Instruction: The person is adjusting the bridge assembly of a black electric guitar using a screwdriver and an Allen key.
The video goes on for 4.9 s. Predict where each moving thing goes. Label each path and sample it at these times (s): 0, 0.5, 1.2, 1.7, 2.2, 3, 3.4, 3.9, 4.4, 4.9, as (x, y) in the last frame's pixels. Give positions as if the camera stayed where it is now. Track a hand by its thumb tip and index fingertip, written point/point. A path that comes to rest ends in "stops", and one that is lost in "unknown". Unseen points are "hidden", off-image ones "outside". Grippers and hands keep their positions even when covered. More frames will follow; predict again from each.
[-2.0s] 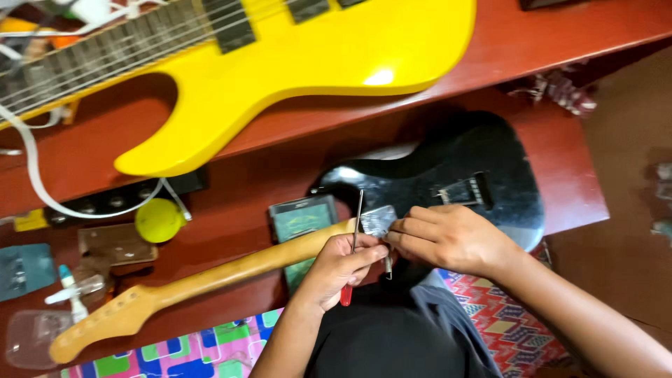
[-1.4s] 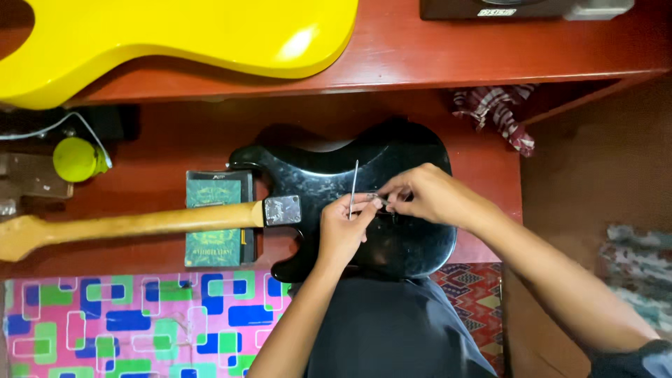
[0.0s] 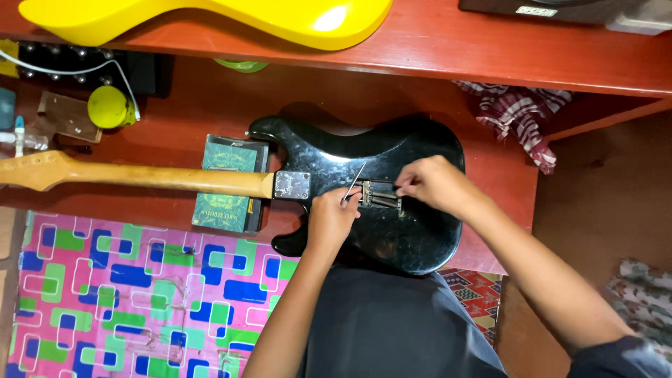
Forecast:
red-handled screwdriver: (348, 193) (345, 193) (168, 186) (172, 165) (208, 183) (360, 214) (374, 184) (369, 179) (371, 182) (353, 183)
metal tremolo spring: hidden hidden (261, 163) (194, 159) (167, 185) (333, 186) (400, 186) (390, 184) (392, 187) (385, 191)
left hand: (357, 198)/(359, 191) (354, 199)/(359, 194) (182, 185)/(195, 180) (179, 166)/(188, 161) (222, 174)/(248, 178) (395, 228)/(402, 218) (386, 189)/(392, 184) (381, 187)/(378, 184) (381, 188)/(380, 185) (365, 183)/(366, 179)
right hand: (403, 192)/(400, 189) (404, 198)/(402, 192) (276, 175)/(280, 168) (214, 171)/(222, 168) (188, 197)/(189, 185) (410, 239)/(410, 223) (410, 192)/(405, 189) (395, 185)/(394, 183) (391, 188)/(393, 184) (392, 193)/(395, 189)

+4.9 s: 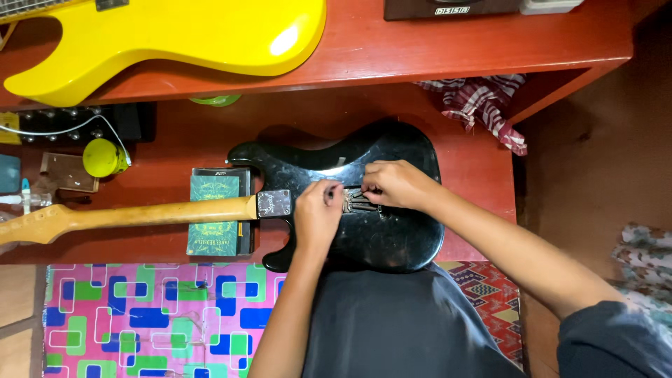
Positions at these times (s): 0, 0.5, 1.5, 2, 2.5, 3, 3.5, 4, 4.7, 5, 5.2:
red-handled screwdriver: (329, 192) (332, 193) (331, 193) (330, 186) (360, 185) (431, 233) (392, 216) (394, 211) stops
left hand: (340, 190)/(340, 186) (342, 199)/(340, 193) (339, 196)/(340, 190) (337, 184)/(351, 193) (365, 176)/(381, 174) (368, 207)/(363, 203) (369, 203)/(363, 199) stops
right hand: (368, 196)/(370, 192) (365, 196)/(369, 190) (383, 197)/(378, 189) (383, 205)/(379, 191) (375, 215)/(366, 198) (458, 241)/(447, 234) (408, 220)/(401, 215) (411, 211)/(402, 210) (411, 209)/(403, 209) (411, 210)/(408, 200) (416, 212)/(411, 205)

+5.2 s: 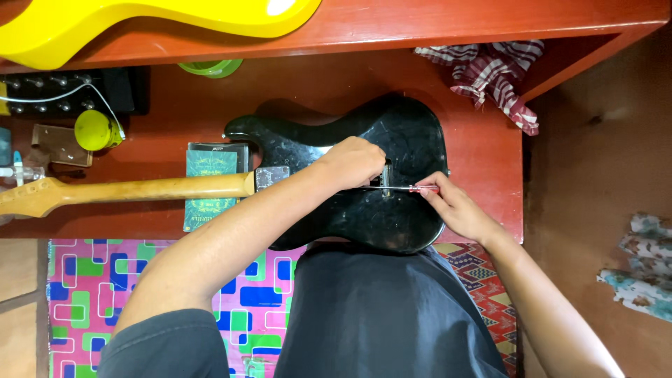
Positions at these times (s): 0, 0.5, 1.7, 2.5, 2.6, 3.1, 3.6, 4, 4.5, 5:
red-handled screwdriver: (399, 188) (399, 188) (387, 163) (387, 163) (388, 163) (388, 164) (394, 167) (392, 165) (391, 170) (408, 195)
left hand: (370, 182)/(366, 176) (371, 180)/(365, 176) (368, 183)/(367, 177) (368, 188)/(370, 185) (367, 189)/(369, 185) (371, 190)/(370, 186) (368, 191)/(370, 186) (366, 188)/(367, 184) (364, 187)/(366, 183) (364, 159)/(364, 173)
right hand: (421, 193)/(416, 186) (417, 187)/(419, 194) (413, 152)/(411, 170) (414, 152)/(415, 170) (413, 152)/(413, 169) (414, 152)/(412, 171) (423, 166)/(419, 161) (418, 167)/(416, 157) (414, 155)/(418, 181) (434, 188)/(423, 192)

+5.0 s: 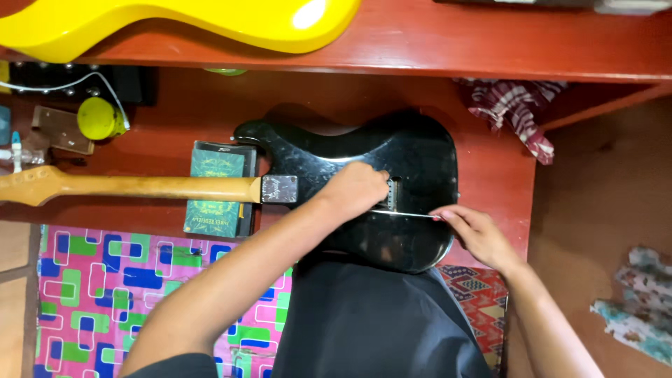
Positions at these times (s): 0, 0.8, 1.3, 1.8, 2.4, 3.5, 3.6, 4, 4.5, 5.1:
red-handled screwdriver: (415, 215) (405, 209) (405, 208) (405, 209) (407, 208) (405, 214) (403, 217) (436, 202) (397, 187) (397, 184)
left hand: (374, 175)/(372, 190) (373, 169)/(367, 186) (376, 177)/(374, 192) (378, 182)/(374, 193) (376, 186)/(373, 193) (378, 199)/(378, 190) (381, 200)/(378, 189) (369, 206)/(375, 197) (374, 206)/(378, 202) (373, 205)/(377, 202)
right hand: (442, 212)/(431, 213) (428, 206)/(418, 208) (427, 203)/(423, 220) (429, 206)/(424, 205) (431, 203)/(430, 220) (421, 222)/(419, 222) (425, 216)/(420, 238) (467, 214)/(453, 212) (423, 185)/(413, 187) (423, 182)/(415, 186)

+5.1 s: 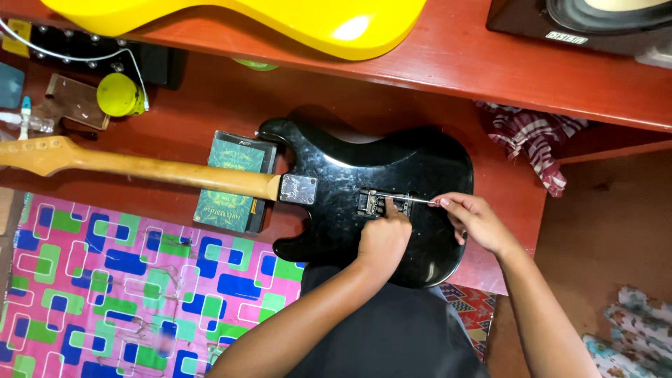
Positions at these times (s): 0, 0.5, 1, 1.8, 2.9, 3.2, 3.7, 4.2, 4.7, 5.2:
red-handled screwdriver: (416, 200) (419, 201) (420, 201) (419, 245) (415, 225) (420, 224) (420, 226) (429, 205) (415, 201) (418, 203)
left hand: (390, 217)/(393, 215) (391, 216)/(394, 216) (392, 215)/(394, 219) (390, 198)/(386, 207) (395, 194)/(390, 207) (397, 195)/(390, 208) (399, 195)/(394, 208) (388, 219)/(389, 210) stops
right hand: (442, 201)/(433, 204) (450, 207)/(445, 200) (448, 198)/(443, 211) (455, 250)/(441, 251) (443, 231)/(430, 238) (445, 235)/(441, 228) (446, 225)/(437, 245) (464, 215)/(449, 214) (446, 203)/(433, 207) (446, 203)/(435, 212)

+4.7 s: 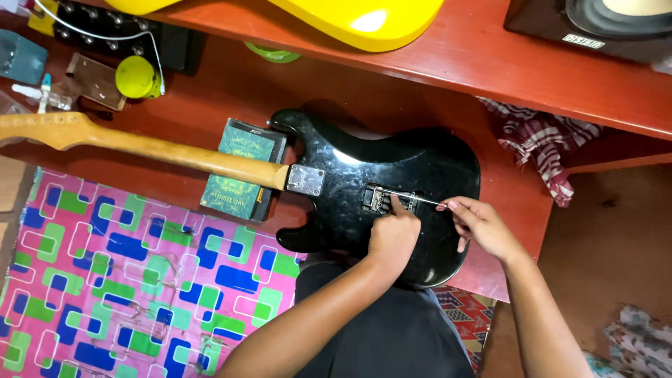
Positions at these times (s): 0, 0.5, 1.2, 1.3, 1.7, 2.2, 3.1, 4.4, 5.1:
left hand: (394, 218)/(397, 204) (395, 219)/(397, 206) (398, 211)/(399, 213) (397, 211)/(399, 214) (397, 210)/(398, 213) (398, 209)/(399, 211) (399, 215)/(400, 210) (406, 211)/(404, 209) (400, 212)/(403, 207)
right hand: (453, 204)/(440, 207) (453, 203)/(442, 212) (450, 196)/(453, 216) (449, 196)/(451, 216) (449, 198)/(449, 217) (448, 196)/(452, 218) (449, 195)/(453, 218) (454, 192)/(464, 217) (453, 192)/(459, 218)

